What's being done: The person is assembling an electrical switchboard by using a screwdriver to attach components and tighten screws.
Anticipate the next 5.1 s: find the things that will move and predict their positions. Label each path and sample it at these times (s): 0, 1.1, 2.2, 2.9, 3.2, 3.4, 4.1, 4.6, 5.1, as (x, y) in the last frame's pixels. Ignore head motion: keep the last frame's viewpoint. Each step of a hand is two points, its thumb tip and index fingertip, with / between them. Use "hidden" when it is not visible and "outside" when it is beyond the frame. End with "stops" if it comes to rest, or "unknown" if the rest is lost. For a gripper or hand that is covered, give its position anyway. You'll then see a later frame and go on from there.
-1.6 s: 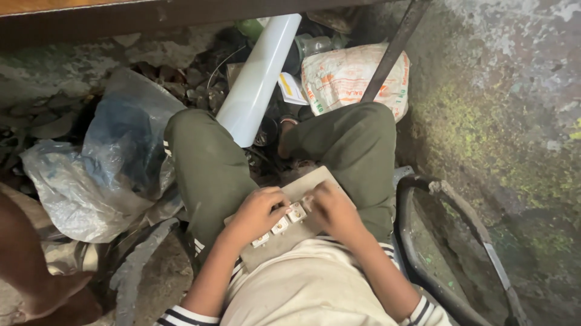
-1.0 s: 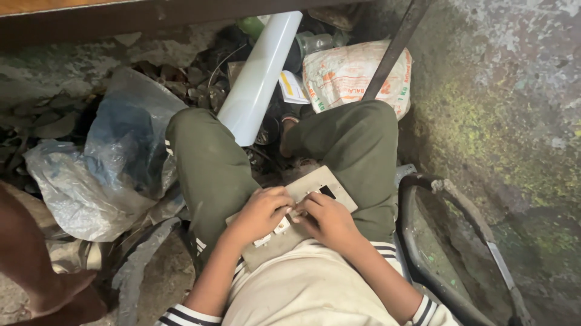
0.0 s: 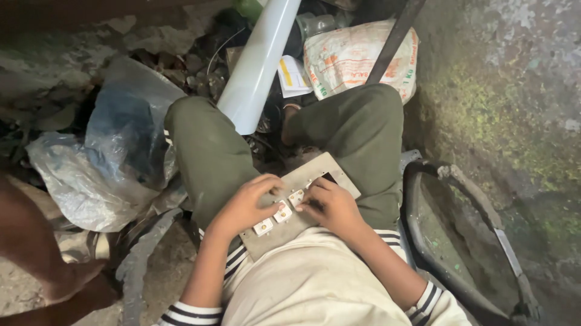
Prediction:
left hand: (282, 207)/(280, 193) (272, 214)/(268, 207) (273, 216)/(267, 207) (272, 215)/(268, 206) (274, 214)/(273, 205) (273, 215)/(275, 207) (275, 215)/(272, 206) (278, 216)/(278, 205) (287, 209)/(280, 201)
right hand: (300, 209)/(308, 203) (285, 221)/(284, 210) (286, 224)/(285, 214) (286, 224)/(288, 214) (284, 223)/(288, 211) (288, 222)/(288, 213) (288, 221)/(287, 214) (285, 224)/(290, 214) (297, 214)/(298, 203)

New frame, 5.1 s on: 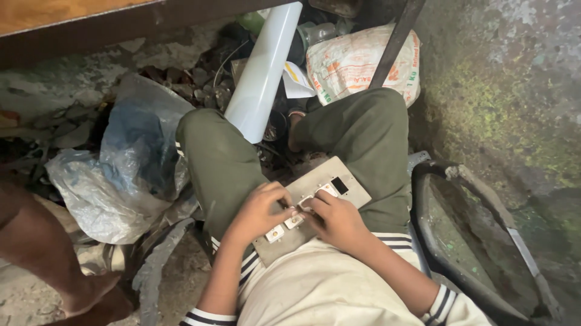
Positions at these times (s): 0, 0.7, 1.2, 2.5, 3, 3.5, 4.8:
left hand: (293, 213)/(287, 206) (292, 211)/(286, 204) (292, 212)/(287, 204) (267, 237)/(264, 221) (264, 238)/(263, 223) stops
right hand: (304, 217)/(304, 207) (310, 213)/(314, 204) (311, 215)/(311, 207) (314, 217)/(310, 210) (301, 238)/(293, 228) (300, 236)/(299, 228) (299, 234)/(302, 227)

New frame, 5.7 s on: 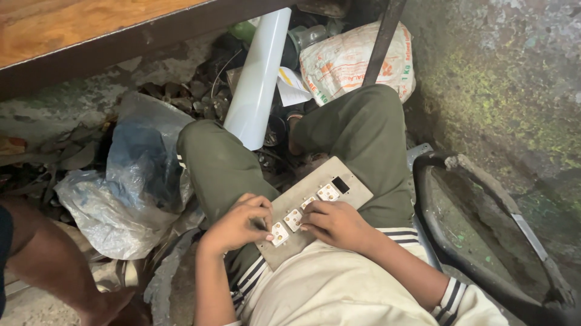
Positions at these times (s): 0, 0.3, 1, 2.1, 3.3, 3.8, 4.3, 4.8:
left hand: (270, 243)/(267, 230) (270, 243)/(270, 226) (276, 213)/(277, 209) (303, 204)/(297, 202) (294, 196)/(299, 192) (298, 201)/(300, 198) (304, 211)/(302, 204) (311, 208)/(302, 203)
right hand: (305, 231)/(305, 223) (317, 204)/(325, 195) (327, 199)/(329, 195) (314, 214)/(314, 205) (309, 234)/(295, 222) (302, 228)/(301, 220) (319, 217)/(316, 206) (331, 197)/(330, 190)

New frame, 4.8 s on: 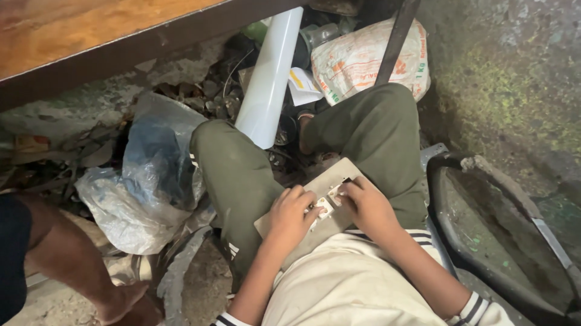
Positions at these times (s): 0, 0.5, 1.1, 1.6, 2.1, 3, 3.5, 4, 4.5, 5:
right hand: (342, 200)/(341, 192) (335, 201)/(342, 195) (337, 198)/(343, 194) (332, 201)/(340, 194) (334, 198)/(336, 189) (327, 198)/(330, 191) (339, 189)/(340, 185) (338, 188)/(344, 187) (331, 199)/(335, 193) (331, 199)/(334, 194)

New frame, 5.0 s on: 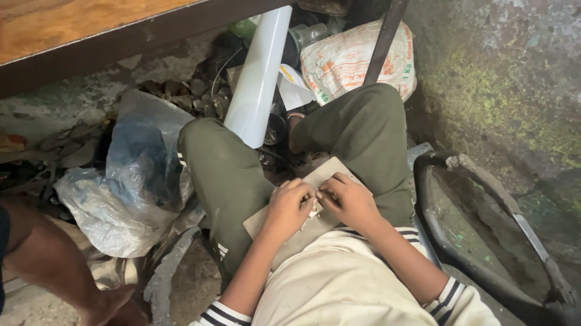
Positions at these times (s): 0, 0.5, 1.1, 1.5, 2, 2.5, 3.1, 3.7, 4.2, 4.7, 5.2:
left hand: (315, 200)/(311, 198) (315, 200)/(311, 197) (283, 218)/(283, 214) (282, 226)/(279, 222) (282, 226)/(279, 221) (277, 224)/(275, 219) (281, 223)/(281, 218) (281, 224)/(278, 217) (280, 225)/(278, 218) (281, 225)/(277, 217) (278, 229)/(274, 218)
right hand: (321, 197)/(323, 192) (322, 197)/(324, 192) (314, 204)/(317, 197) (315, 205)/(320, 198) (320, 203)/(311, 196) (310, 199)/(313, 189) (313, 198)/(315, 193) (318, 201)/(310, 194) (318, 200)/(316, 193) stops

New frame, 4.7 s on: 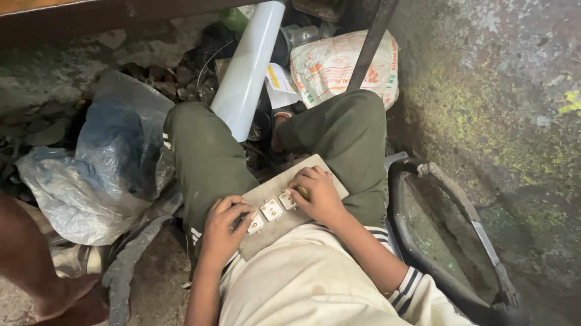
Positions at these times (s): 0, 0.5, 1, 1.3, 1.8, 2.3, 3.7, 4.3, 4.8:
left hand: (253, 217)/(251, 209) (250, 221)/(246, 210) (247, 225)/(246, 216) (249, 222)/(244, 216) (246, 222)/(242, 217) (246, 222)/(243, 213) (258, 232)/(253, 224) stops
right hand: (289, 194)/(292, 190) (294, 196)/(294, 191) (294, 198)/(293, 191) (292, 197)/(292, 190) (292, 197)/(292, 190) (292, 197)/(292, 191) (296, 209)/(295, 206) (297, 209)/(297, 200) (301, 200)/(300, 191)

